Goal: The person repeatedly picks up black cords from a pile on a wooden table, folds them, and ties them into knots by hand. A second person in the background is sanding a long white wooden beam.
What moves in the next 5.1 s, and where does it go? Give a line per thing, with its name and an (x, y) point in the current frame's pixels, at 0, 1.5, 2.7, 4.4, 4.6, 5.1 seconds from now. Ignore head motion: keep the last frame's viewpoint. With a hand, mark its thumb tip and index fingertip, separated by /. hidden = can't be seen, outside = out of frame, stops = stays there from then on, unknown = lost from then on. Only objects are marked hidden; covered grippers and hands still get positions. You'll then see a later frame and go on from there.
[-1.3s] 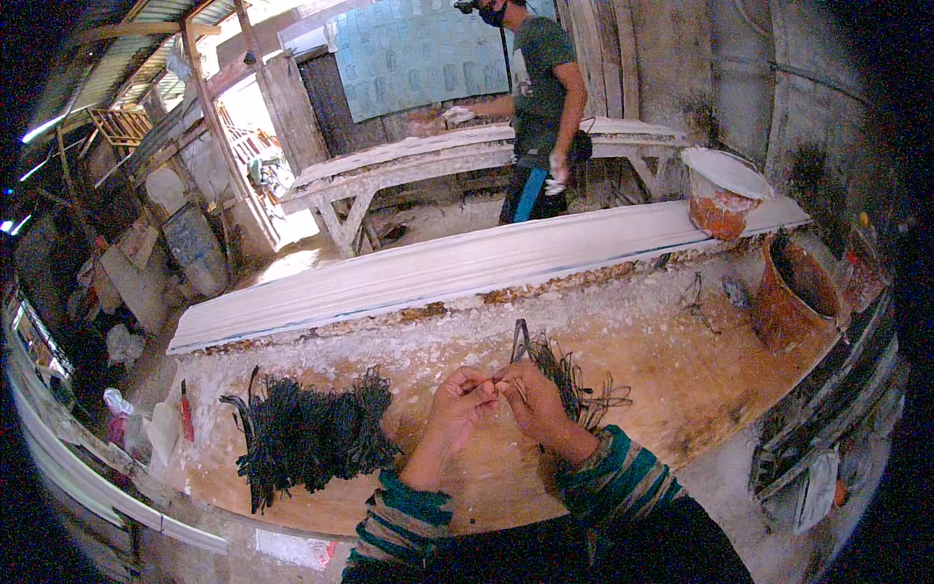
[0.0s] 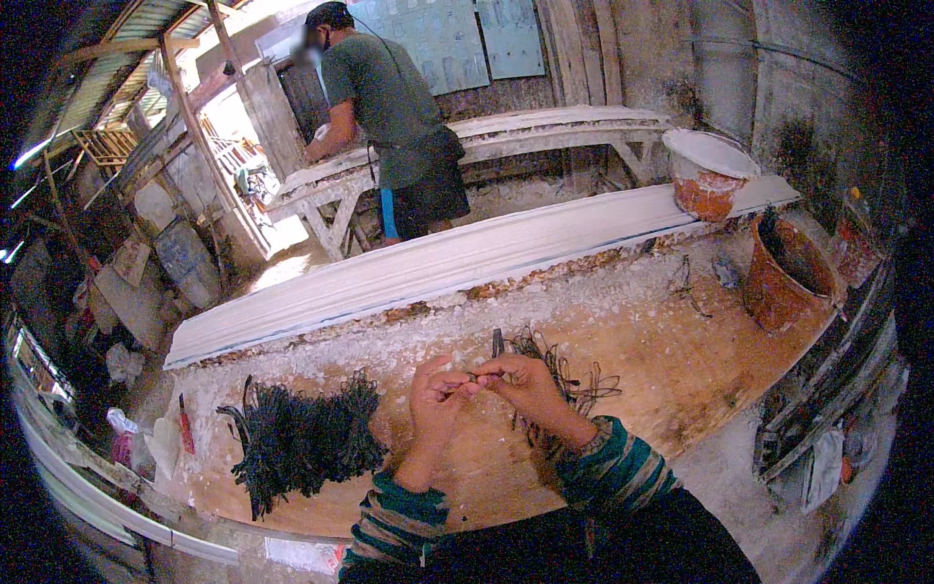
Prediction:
black fibrous strip: (493, 362) (489, 368) (478, 369) (477, 379) (474, 375) (477, 366)
left hand: (473, 386)/(450, 359) (472, 384)/(449, 364) (477, 381)/(476, 372) (477, 390)/(475, 387) (463, 380)/(458, 375) (461, 379)/(456, 360)

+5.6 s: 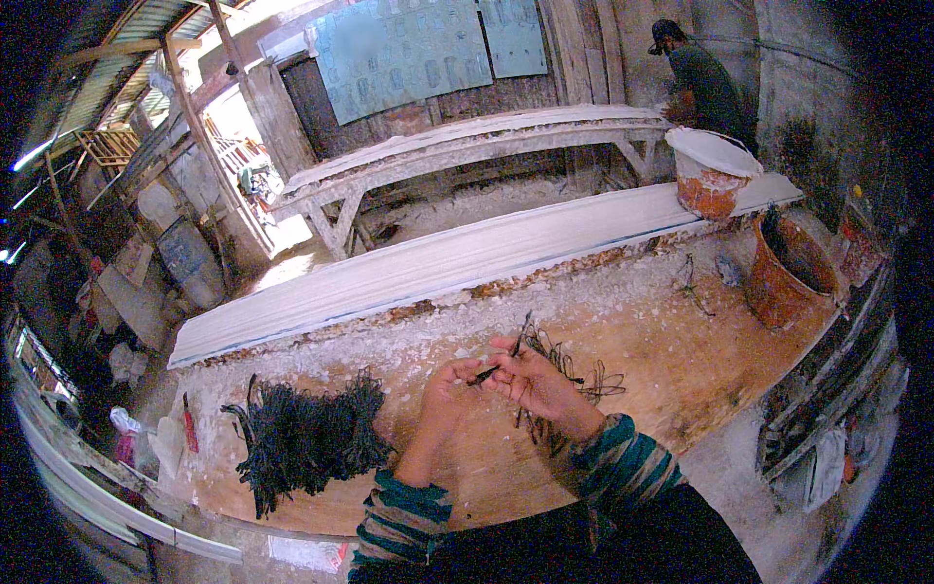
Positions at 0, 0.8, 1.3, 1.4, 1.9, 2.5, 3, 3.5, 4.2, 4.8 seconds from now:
black fibrous strip: (492, 369) (482, 373) (487, 364) (487, 363) (482, 364) (506, 375) (456, 381) (467, 378) (481, 372) (500, 371)
left hand: (480, 390)/(476, 365) (457, 377)/(453, 364) (458, 372)/(454, 368) (460, 372)/(456, 367) (457, 371)/(452, 365) (487, 400)/(478, 386) (438, 366)/(435, 363) (453, 371)/(439, 354) (478, 386)/(469, 364) (490, 404)/(487, 377)
right hand: (507, 354)/(493, 344) (514, 342)/(485, 357) (521, 335)/(479, 347) (521, 337)/(484, 343) (516, 351)/(502, 347) (527, 351)/(525, 340) (483, 406)/(477, 399) (483, 397)/(481, 395) (496, 378)/(487, 361) (516, 353)/(518, 348)

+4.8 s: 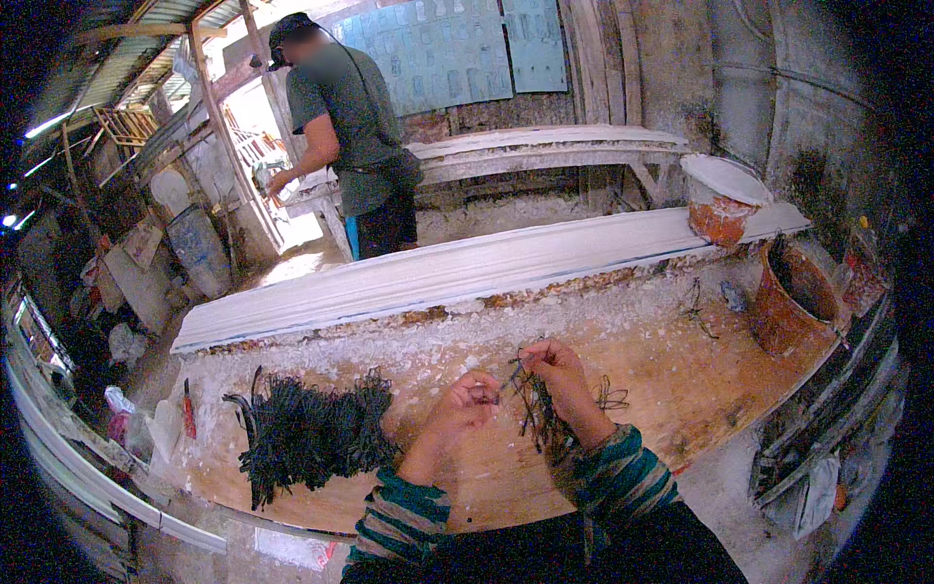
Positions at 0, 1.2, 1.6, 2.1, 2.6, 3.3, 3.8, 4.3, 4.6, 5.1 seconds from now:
black fibrous strip: (509, 380) (477, 390) (505, 379) (489, 371) (476, 391) (507, 381) (465, 393) (506, 381) (526, 385) (478, 376)
left hand: (498, 411)/(496, 384) (461, 380)/(450, 363) (493, 399)/(484, 371) (461, 378)/(454, 375) (461, 379)/(450, 363) (492, 404)/(484, 400) (454, 373)/(449, 371) (498, 403)/(495, 404) (524, 421)/(521, 423) (451, 373)/(449, 376)
right hand: (525, 363)/(527, 359) (497, 411)/(494, 408) (516, 370)/(521, 370) (517, 370)/(517, 368) (494, 410)/(488, 408) (523, 366)/(519, 355) (488, 408)/(479, 409) (518, 369)/(519, 367) (526, 359)/(524, 347) (502, 382)/(500, 378)

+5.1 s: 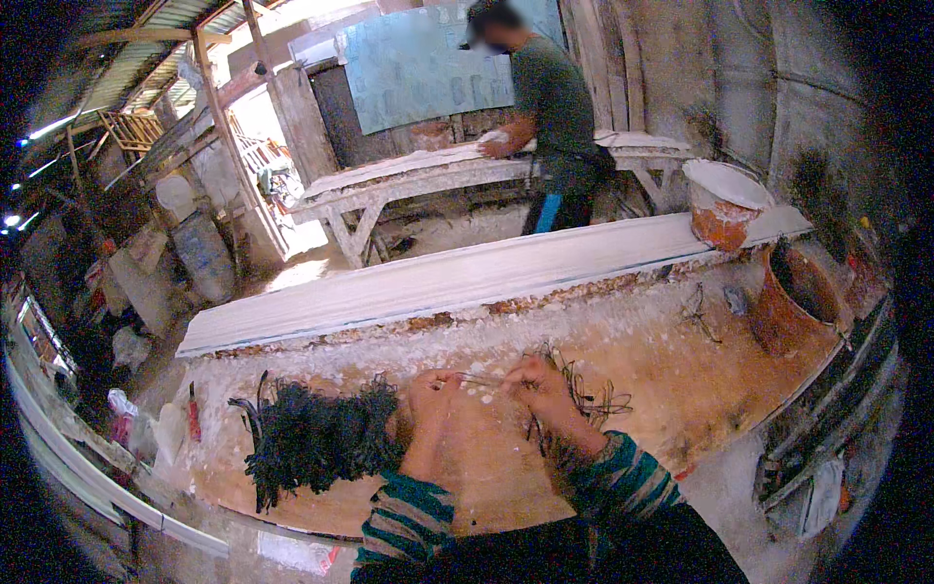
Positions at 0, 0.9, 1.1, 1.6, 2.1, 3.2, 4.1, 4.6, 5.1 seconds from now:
black fibrous strip: (483, 381) (503, 383) (527, 397) (492, 372) (462, 407) (533, 383) (500, 372) (462, 405) (503, 385)
left hand: (456, 379)/(454, 382) (499, 403)/(501, 404) (528, 429)/(529, 431) (463, 380)/(461, 379) (454, 378)/(450, 378) (524, 410)/(527, 414) (478, 386)/(472, 387) (455, 378)/(452, 378) (490, 396)/(489, 394)
right hand: (507, 387)/(504, 384) (518, 379)/(518, 376) (528, 370)/(528, 365) (518, 377)/(519, 372) (474, 436)/(465, 424) (541, 362)/(538, 348) (527, 365)/(530, 367) (481, 436)/(473, 426) (511, 386)/(515, 381)

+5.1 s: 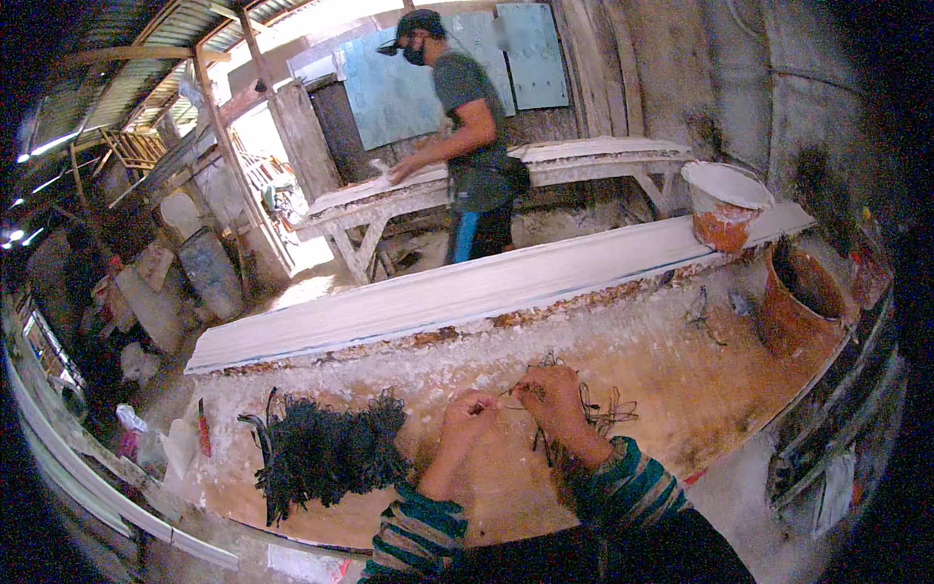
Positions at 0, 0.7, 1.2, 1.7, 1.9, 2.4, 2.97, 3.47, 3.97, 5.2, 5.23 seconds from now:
black fibrous strip: (509, 397) (529, 412) (476, 406) (466, 410) (469, 410) (477, 405) (543, 435) hidden hidden hidden hidden
flat black strap: hidden hidden hidden hidden hidden (255, 462) (255, 462) (271, 458) (237, 455) (495, 410) (495, 409)
curved black strap: hidden hidden hidden hidden hidden hidden hidden (271, 464) (241, 467) (443, 416) (442, 417)
left hand: (497, 408)/(495, 406) (533, 440)/(528, 439) (444, 382)/(445, 384) (437, 384)/(440, 386) (438, 380)/(443, 380) (446, 374)/(449, 377) (499, 439)/(498, 425) (256, 449)/(253, 448) (232, 443)/(230, 445) (455, 414)/(446, 401) (455, 415)/(446, 401)
right hand: (517, 398)/(520, 392) (525, 386)/(523, 381) (503, 418)/(508, 412) (485, 442)/(492, 438) (486, 434)/(492, 431) (498, 425)/(501, 426) (558, 461)/(562, 462) (593, 404)/(596, 390) (593, 429)/(591, 420) (493, 410)/(494, 409) (491, 410)/(490, 407)

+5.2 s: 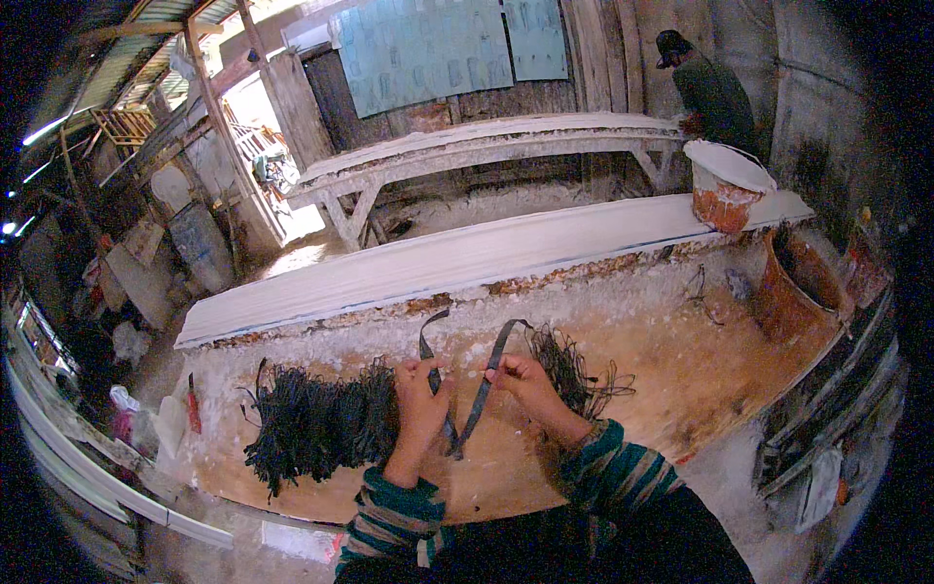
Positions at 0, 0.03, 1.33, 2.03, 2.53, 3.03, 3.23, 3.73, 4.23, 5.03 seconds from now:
flat black strap: (489, 375) (488, 375) (469, 374) (476, 375) stops
curved black strap: (435, 381) (434, 382) (405, 382) stops
left hand: (447, 380)/(438, 365) (447, 380)/(438, 366) (470, 376)/(472, 375) (463, 374)/(470, 376) (465, 375)/(471, 377) (469, 376)/(469, 374) (472, 379)/(470, 373) (469, 381)/(471, 372) (471, 377)/(470, 384) (473, 377)/(472, 385)

